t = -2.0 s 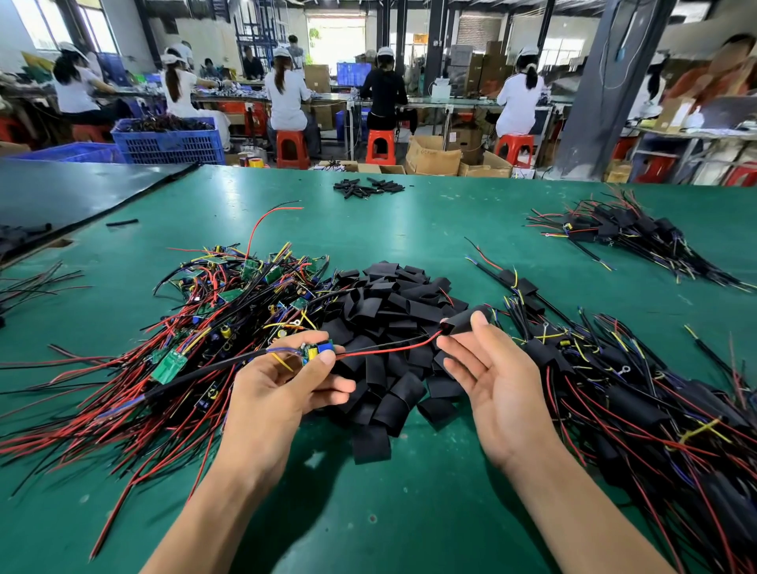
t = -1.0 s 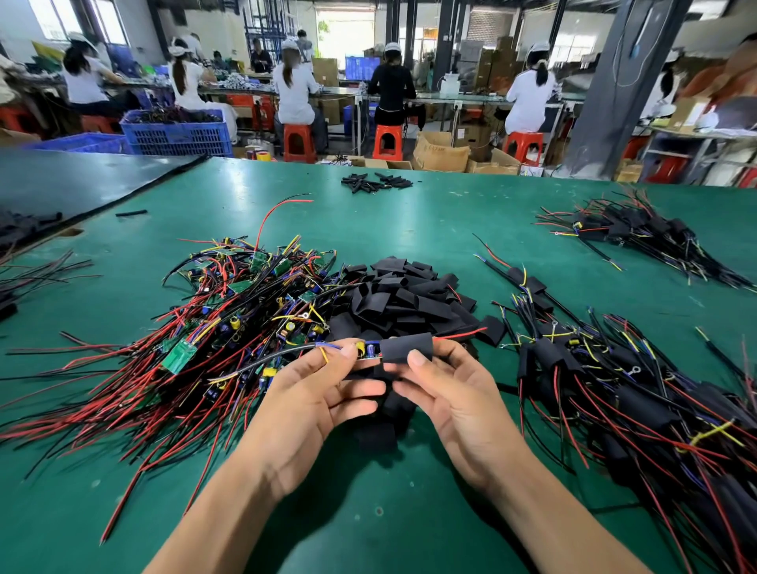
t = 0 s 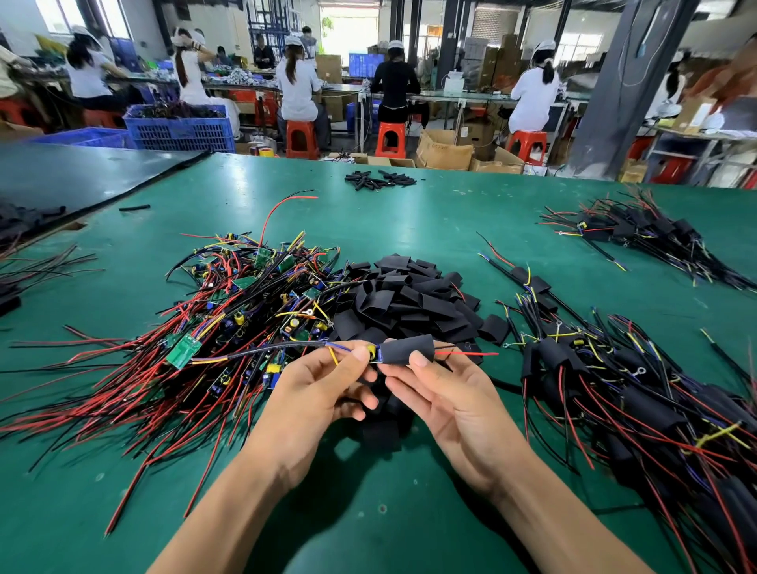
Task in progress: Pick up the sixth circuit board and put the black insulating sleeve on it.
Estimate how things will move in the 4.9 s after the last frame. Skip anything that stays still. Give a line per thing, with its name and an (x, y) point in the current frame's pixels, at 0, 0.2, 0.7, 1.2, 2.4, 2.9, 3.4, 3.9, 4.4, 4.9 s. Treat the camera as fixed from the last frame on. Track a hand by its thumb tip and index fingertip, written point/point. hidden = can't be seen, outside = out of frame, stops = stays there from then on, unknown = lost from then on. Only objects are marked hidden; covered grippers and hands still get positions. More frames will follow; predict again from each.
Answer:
small circuit board with wires: (376, 353) (374, 351) (371, 350) (376, 353) (374, 353) (372, 344) (374, 340) (364, 337) (370, 341) (383, 350)
left hand: (366, 352)/(376, 363) (364, 348)/(374, 366) (365, 345)/(372, 368) (377, 362)/(379, 358) (382, 370)/(379, 347) (370, 354)/(367, 339) (370, 356)/(375, 343) (351, 340)/(362, 337) (363, 353)/(374, 335) (384, 364)/(382, 342)
right hand: (410, 362)/(406, 346) (401, 360)/(397, 344) (401, 366)/(394, 347) (426, 346)/(412, 335) (428, 343)/(389, 348) (425, 343)/(399, 336) (418, 359)/(407, 343) (414, 361)/(411, 339) (420, 352)/(412, 320) (433, 345)/(427, 317)

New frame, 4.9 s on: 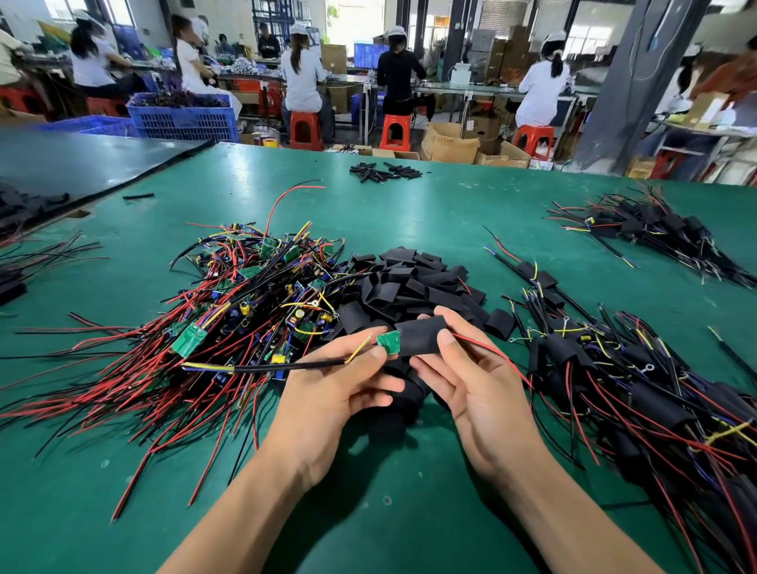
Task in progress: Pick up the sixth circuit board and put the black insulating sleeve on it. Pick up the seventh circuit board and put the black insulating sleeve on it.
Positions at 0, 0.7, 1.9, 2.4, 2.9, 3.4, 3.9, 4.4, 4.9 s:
small circuit board with wires: (390, 342) (378, 348) (406, 363) (395, 359) (417, 361) (402, 362) (489, 308) hidden hidden
black insulating sleeve: (421, 336) (410, 349) (420, 367) (405, 361) (428, 362) (408, 364) (490, 312) hidden hidden
left hand: (391, 356)/(390, 334) (370, 353)/(384, 342) (390, 364)/(390, 361) (369, 338)/(381, 357) (392, 353)/(400, 372) (384, 361)/(384, 354) (354, 332)/(357, 348) (319, 335)/(306, 315) (322, 345)/(302, 312)
right hand: (441, 338)/(435, 310) (408, 361)/(420, 335) (394, 378)/(395, 357) (407, 343)/(392, 362) (444, 323)/(397, 384) (426, 335)/(382, 375) (513, 304)/(475, 315) (504, 323)/(464, 340) (454, 336)/(438, 358)

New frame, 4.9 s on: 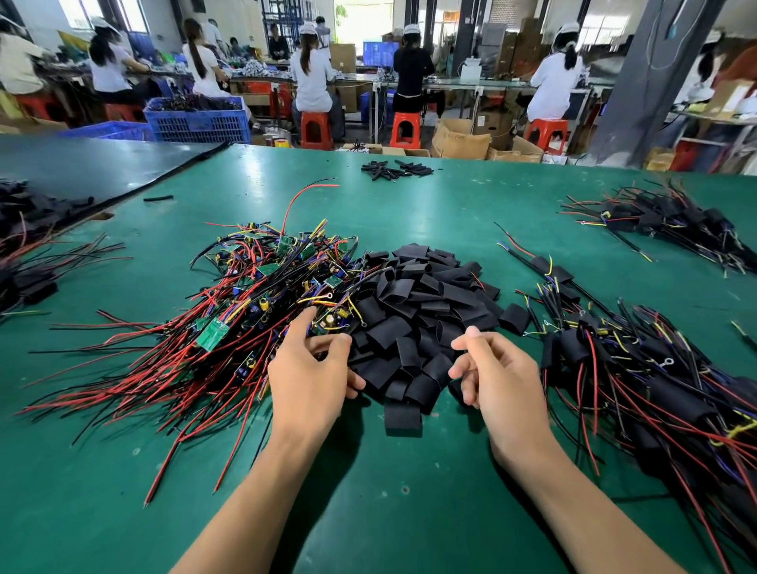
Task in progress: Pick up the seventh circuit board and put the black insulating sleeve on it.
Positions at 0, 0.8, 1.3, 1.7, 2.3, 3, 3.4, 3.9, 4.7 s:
small circuit board with wires: (329, 322) (392, 305) (444, 383) (445, 402) (373, 329) (371, 333) (390, 346) (386, 345) (354, 331)
black insulating sleeve: (403, 419) (403, 419) (403, 419) (403, 419) (403, 419) (445, 337) (426, 363) (435, 340) (505, 313)
left hand: (338, 340)/(319, 307) (385, 333)/(414, 321) (435, 372)/(428, 376) (448, 402)/(448, 389) (367, 326)/(376, 313) (377, 332)/(377, 329) (413, 357)/(395, 342) (388, 334)/(385, 339) (355, 329)/(353, 324)
right hand: (469, 330)/(453, 352) (444, 331)/(432, 314) (432, 338)/(414, 343) (419, 358)/(410, 335) (402, 424)/(405, 377) (438, 353)/(430, 341) (419, 368)/(413, 345) (425, 351)/(427, 336) (508, 313)/(506, 309)

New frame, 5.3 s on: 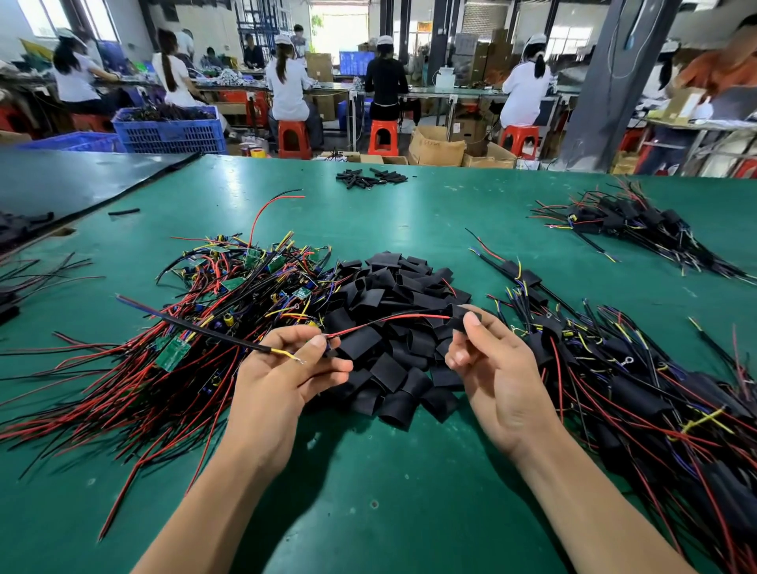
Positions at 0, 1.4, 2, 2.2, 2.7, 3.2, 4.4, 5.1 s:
small circuit board with wires: (319, 346) (345, 347) (371, 371) (372, 367) (375, 354) (375, 359) (373, 358) (380, 364)
black insulating sleeve: (464, 320) (430, 325) (436, 326) (427, 336) (404, 354) (401, 356) (395, 360) (393, 363)
left hand: (318, 341)/(319, 337) (345, 340)/(345, 351) (376, 361)/(375, 372) (376, 360)/(377, 370) (367, 361)/(371, 355) (368, 364)/(371, 360) (366, 356)/(370, 372) (375, 362)/(377, 374)
right hand: (465, 320)/(456, 314) (433, 330)/(434, 335) (439, 331)/(420, 311) (426, 339)/(415, 333) (399, 363)/(394, 350) (393, 364)/(389, 358) (405, 339)/(379, 385) (405, 345)/(373, 393)

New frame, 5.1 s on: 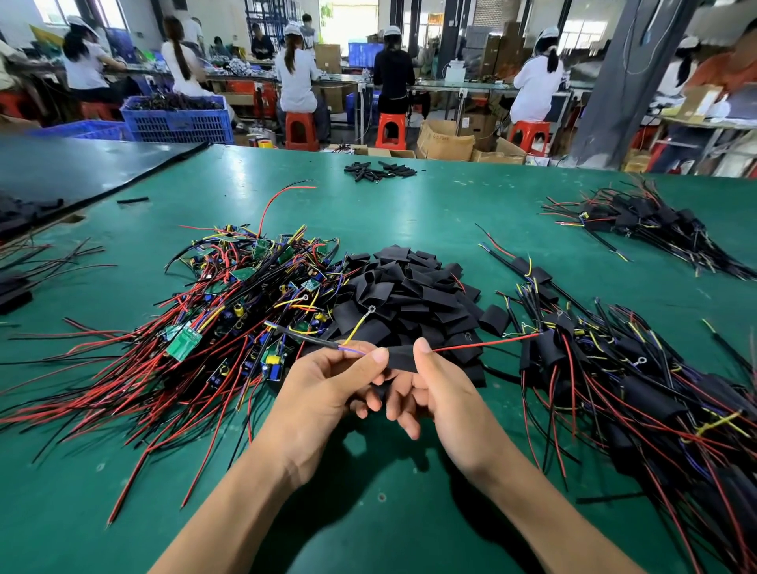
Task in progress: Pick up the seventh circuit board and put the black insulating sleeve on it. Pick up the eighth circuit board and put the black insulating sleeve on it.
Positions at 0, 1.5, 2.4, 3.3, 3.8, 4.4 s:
small circuit board with wires: (390, 357) (384, 351) (557, 321) hidden hidden hidden
black insulating sleeve: (403, 357) (389, 351) (557, 321) hidden hidden hidden
left hand: (387, 356)/(387, 368) (369, 352)/(370, 350) (358, 349)/(360, 348) (320, 344)/(294, 314) (321, 344)/(305, 316) (357, 332)/(356, 298)
right hand: (416, 340)/(382, 387) (403, 349)/(401, 341) (555, 328)/(530, 336) (445, 336)/(436, 357) (443, 335)/(433, 356) (423, 345)/(421, 343)

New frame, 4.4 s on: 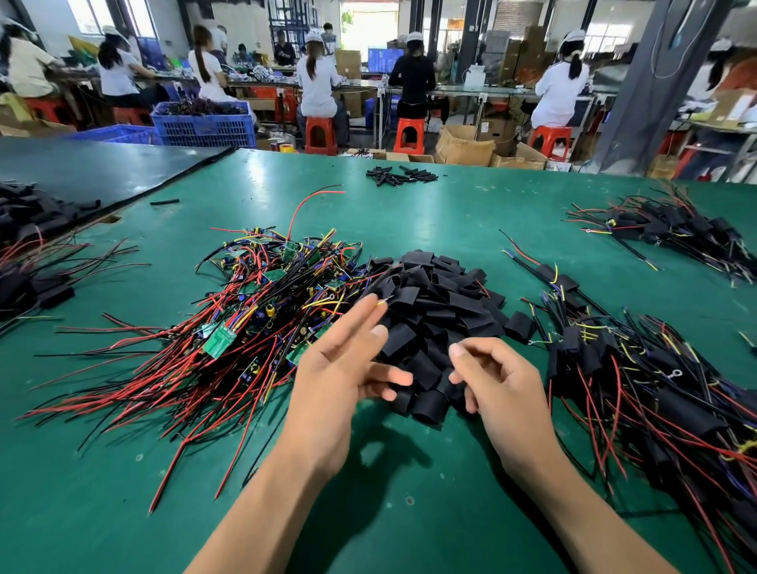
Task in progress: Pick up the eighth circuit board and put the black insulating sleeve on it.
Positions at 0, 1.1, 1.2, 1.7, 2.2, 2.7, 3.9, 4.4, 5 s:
small circuit board with wires: (358, 325) (467, 378) (457, 377) (431, 365) (384, 358) (366, 363) (392, 372) (388, 372) (392, 353)
black insulating sleeve: hidden hidden hidden hidden (477, 384) (498, 379) (427, 368) (425, 373) (518, 326)
left hand: (388, 336)/(387, 301) (419, 365)/(425, 368) (437, 376)/(442, 379) (428, 362)/(429, 354) (398, 351)/(394, 354) (382, 343)/(374, 358) (417, 364)/(413, 376) (417, 360)/(414, 378) (404, 358)/(401, 346)
right hand: (451, 350)/(449, 348) (497, 319)/(479, 317) (490, 321)/(470, 316) (477, 329)/(459, 326) (466, 392)/(466, 375) (475, 386)/(469, 381) (444, 360)/(423, 347) (420, 394)/(414, 350) (511, 325)/(508, 321)

